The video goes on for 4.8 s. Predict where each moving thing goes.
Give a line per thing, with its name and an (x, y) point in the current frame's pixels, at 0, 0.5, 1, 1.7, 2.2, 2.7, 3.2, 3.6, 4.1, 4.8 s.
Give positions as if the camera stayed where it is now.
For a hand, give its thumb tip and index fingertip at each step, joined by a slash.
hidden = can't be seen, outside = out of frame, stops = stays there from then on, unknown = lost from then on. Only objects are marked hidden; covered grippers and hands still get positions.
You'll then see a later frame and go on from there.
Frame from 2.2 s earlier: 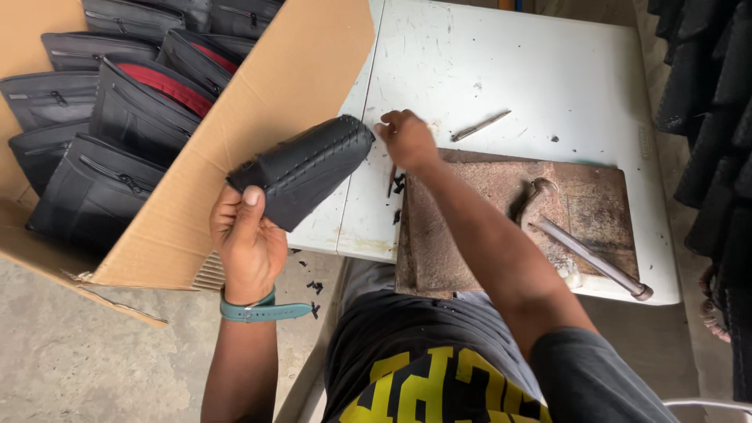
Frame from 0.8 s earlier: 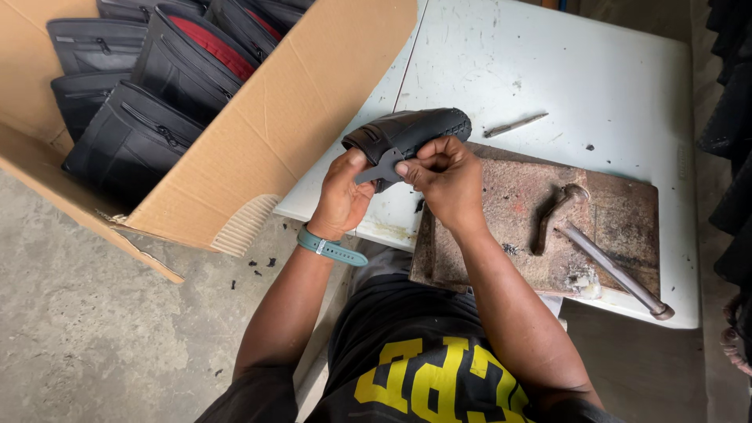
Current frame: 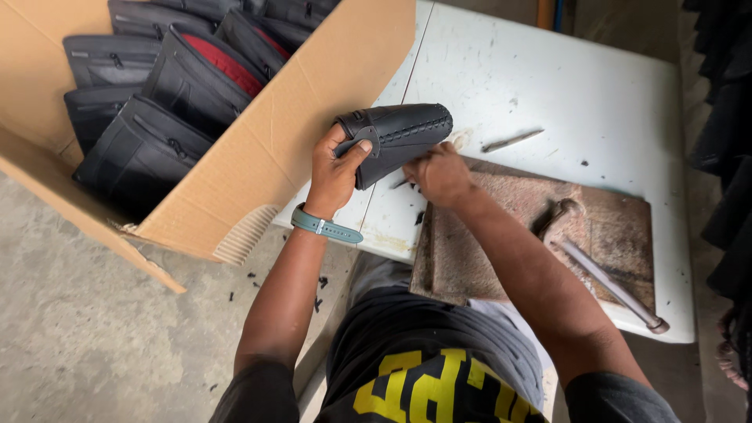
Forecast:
black leather pouch with laced seam: (394, 137) (400, 104) (447, 101) (521, 192) (521, 196) (522, 198) (521, 200) (517, 210) (524, 199) (520, 197)
small flat dark leather template: (363, 139) (368, 101) (406, 100) (498, 197) (495, 202) (498, 205) (487, 190) (484, 208) (492, 189) (489, 190)
thin rusty metal awl: (402, 182) (391, 160) hidden hidden (548, 230) (543, 232) (620, 232) (686, 232) (671, 229) (621, 220)
left hand: (369, 141)/(372, 124) (374, 105)/(375, 82) (410, 111)/(418, 90) (500, 203)/(512, 186) (480, 176)/(508, 181) (484, 191)/(509, 184) (488, 198)/(500, 178) (485, 213)/(495, 197) (494, 196)/(505, 181) (491, 198)/(501, 179)
right hand: (416, 168)/(413, 175) (393, 164)/(390, 149) (455, 182)/(459, 179) (497, 234)/(524, 204) (496, 231)/(522, 208) (493, 232)/(516, 208) (631, 205)/(623, 183) (658, 210)/(653, 190) (626, 208)/(642, 194) (563, 207)/(585, 196)

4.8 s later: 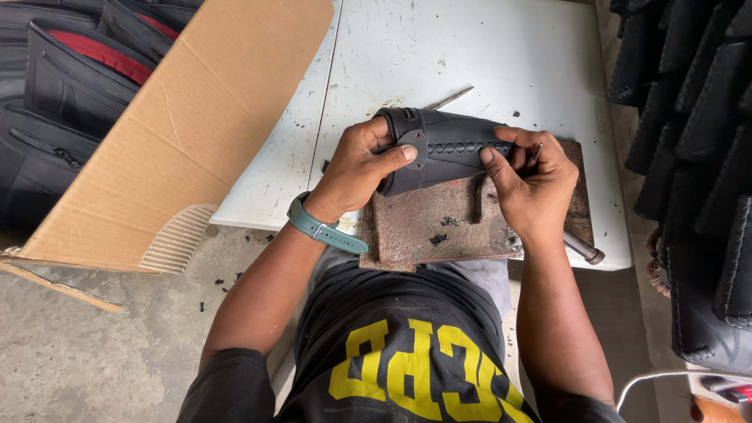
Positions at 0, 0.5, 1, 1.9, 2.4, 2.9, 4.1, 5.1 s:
black leather pouch with laced seam: (441, 149) (438, 152) (412, 129) (415, 138) (416, 136) (407, 134) (406, 119) (412, 123)
small flat dark leather template: (410, 147) (411, 153) (407, 143) (429, 165) (430, 167) (444, 161) (419, 146) (394, 133)
thin rusty metal awl: (535, 155) (532, 161) (455, 157) hidden hidden (458, 168) hidden (416, 158)
left hand: (412, 154)/(421, 135) (414, 158)/(420, 140) (414, 146)/(416, 131) (432, 167)/(426, 165) (432, 171)/(428, 164) (440, 171)/(438, 164) (419, 150)/(421, 135) (399, 137)/(400, 122)
right hand: (482, 152)/(501, 137) (482, 158)/(499, 144) (459, 179)/(457, 153) (452, 175)/(449, 165) (455, 179)/(450, 165) (453, 172)/(452, 169) (453, 179)/(448, 152) (415, 167)/(418, 157)

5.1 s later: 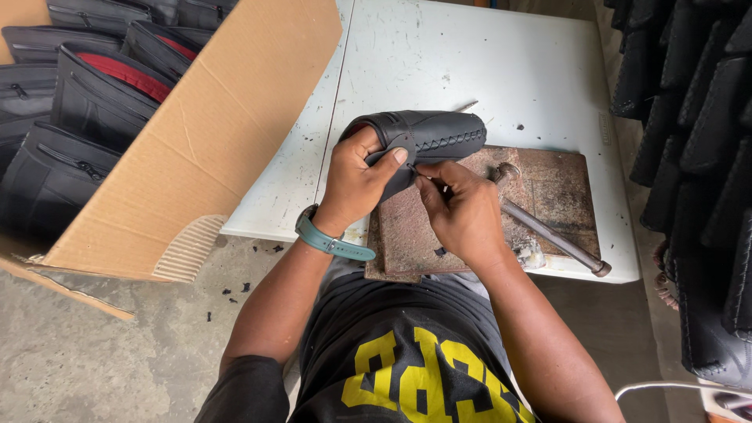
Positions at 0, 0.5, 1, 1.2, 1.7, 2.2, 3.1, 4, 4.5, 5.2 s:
black leather pouch with laced seam: (417, 139) (418, 122) (421, 129) (419, 135) (432, 128) (444, 152) (462, 126) (443, 153) (443, 153) (420, 136)
small flat dark leather template: (399, 148) (439, 143) (444, 145) (445, 153) (446, 161) (446, 169) (523, 192) (414, 181) (417, 179) (398, 144)
thin rusty metal awl: (421, 173) hidden hidden hidden (460, 237) (497, 227) (576, 206) (479, 180) (474, 182) (512, 181)
left hand: (404, 152)/(405, 138) (443, 143)/(437, 137) (446, 150)/(443, 146) (446, 155)/(446, 147) (449, 165)/(452, 154) (427, 154)/(429, 154) (416, 139)/(425, 124) (389, 166)/(411, 166) (406, 190)/(419, 165) (401, 150)/(406, 134)
right hand: (420, 181)/(422, 171) (449, 164)/(451, 161) (445, 168)/(447, 170) (447, 175)/(451, 173) (459, 217)/(440, 200) (463, 185)/(465, 196) (532, 202)/(544, 218) (434, 186)/(457, 185) (432, 186)/(454, 179) (477, 181)/(500, 166)

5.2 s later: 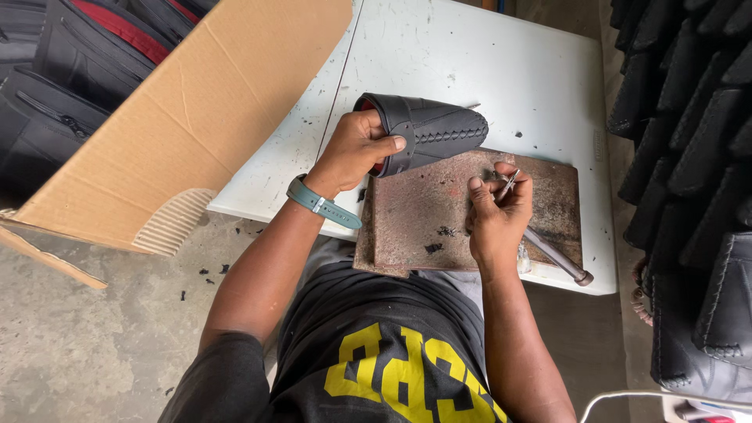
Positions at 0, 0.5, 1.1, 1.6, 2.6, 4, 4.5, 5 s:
black leather pouch with laced seam: (423, 132) (420, 132) (416, 132) (411, 128) (409, 133) (396, 153) (399, 154) (400, 140)
small flat dark leather template: (399, 136) (396, 138) (392, 140) (388, 134) (394, 145) hidden hidden (396, 167)
thin rusty metal awl: (508, 186) (467, 180) (431, 158) (475, 179) (429, 163) hidden (446, 193) (423, 201)
left hand: (402, 143)/(408, 127) (397, 145)/(402, 128) (393, 148)/(397, 134) (391, 139)/(395, 123) (397, 149)/(403, 131) (425, 195)/(418, 193) (424, 193)/(426, 186) (401, 170)/(402, 158)
right hand: (474, 182)/(497, 170) (437, 177)/(439, 183) (402, 162)/(403, 168) (472, 187)/(464, 165) (429, 172)/(428, 158) (442, 201)/(443, 198) (438, 195)/(438, 183) (416, 207)/(420, 196)

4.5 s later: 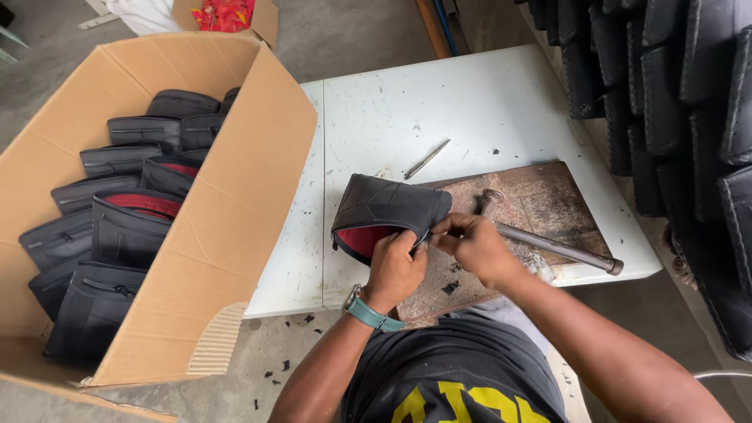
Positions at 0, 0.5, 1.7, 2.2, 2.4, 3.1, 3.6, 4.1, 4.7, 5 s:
black leather pouch with laced seam: (388, 215) (384, 202) (399, 210) (398, 206) (382, 189) (373, 200) (365, 199) (346, 258) (388, 317) (389, 324)
small flat dark leather template: hidden (391, 226) hidden (419, 236) (395, 224) (437, 222) (430, 216) stops
thin rusty metal awl: (444, 233) (425, 248) hidden hidden (427, 276) (471, 221) (455, 196) (458, 194) (422, 212) (405, 205)
left hand: (424, 240)/(423, 233) (395, 227)/(392, 217) (432, 233)/(428, 230) (426, 234)/(423, 227) (402, 227)/(400, 213) (331, 198)/(342, 203) (319, 195)/(333, 192) (335, 228)/(321, 227) (412, 242)/(406, 244) (409, 232)/(410, 235)
right hand: (438, 236)/(433, 226) (420, 255)/(421, 244) (446, 246)/(445, 245) (436, 243)/(430, 246) (430, 272)/(422, 252) (461, 230)/(459, 238) (451, 203)/(462, 207) (457, 189)/(450, 185) (420, 214)/(420, 198) (403, 396)/(382, 309)

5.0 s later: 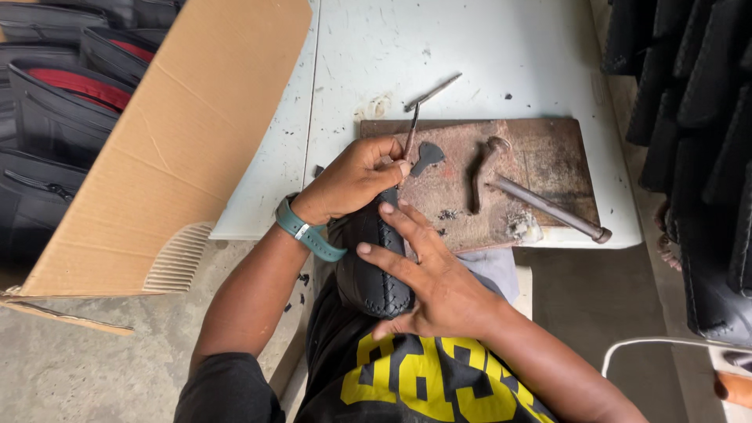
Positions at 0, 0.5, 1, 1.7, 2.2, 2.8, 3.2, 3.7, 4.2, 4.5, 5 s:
black leather pouch with laced seam: (374, 261) (347, 269) (358, 268) (316, 285) (329, 282) (307, 286) (327, 302) (323, 283) (329, 281) (351, 287) (354, 286)
small flat dark leather template: (428, 157) (428, 157) (428, 157) (428, 157) (428, 157) (428, 157) (428, 157) (428, 157) (428, 157) (394, 172) (400, 163)
thin rusty metal awl: (410, 135) (350, 135) stops
metal claw hammer: (532, 200) (532, 200) (532, 200) (532, 200) (532, 200) (532, 200) (532, 200) (511, 197) (465, 234) stops
worn reddish-brown work board: (449, 190) (449, 190) (449, 190) (449, 190) (449, 190) (449, 190) (449, 190) (441, 193) (417, 203) stops
left hand: (408, 166)/(408, 170) (354, 135)/(349, 155) (344, 313)/(346, 218) (279, 322)/(306, 280) (298, 326)/(331, 283) (274, 328)/(302, 281) (264, 330)/(300, 292) (273, 321)/(305, 277) (288, 318)/(315, 278) (310, 323)/(352, 288) (321, 317)/(368, 290)
right hand: (380, 332)/(371, 245) (385, 319)/(373, 303) (351, 328)/(363, 296) (469, 259)/(480, 213) (525, 172)/(553, 162) (381, 304)/(380, 267) (508, 179)/(528, 155) (511, 175)/(515, 158) (448, 153)/(458, 120) (381, 170)/(388, 141) (388, 174)/(390, 143)

